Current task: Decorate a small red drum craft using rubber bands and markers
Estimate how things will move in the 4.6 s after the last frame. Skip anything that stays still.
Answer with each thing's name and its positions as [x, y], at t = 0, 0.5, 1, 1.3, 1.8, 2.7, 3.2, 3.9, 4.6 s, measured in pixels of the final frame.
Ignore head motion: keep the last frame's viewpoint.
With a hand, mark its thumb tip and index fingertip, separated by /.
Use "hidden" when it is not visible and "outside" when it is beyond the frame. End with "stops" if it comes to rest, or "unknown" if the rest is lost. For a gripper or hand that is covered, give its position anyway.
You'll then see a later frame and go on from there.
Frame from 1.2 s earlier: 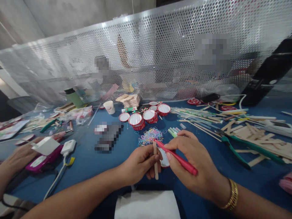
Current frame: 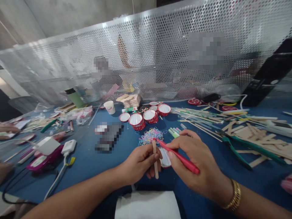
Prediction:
red marker: [178, 156] [176, 157] [176, 158] [176, 158] [175, 157] [179, 151] stops
right hand: [171, 154]/[168, 152] [171, 155]/[167, 153] [171, 156]/[167, 154] [170, 155]/[167, 154] [170, 156]/[166, 154] [173, 149]/[168, 146] [174, 147]/[172, 145] [173, 150]/[171, 150] [174, 146]/[173, 149]

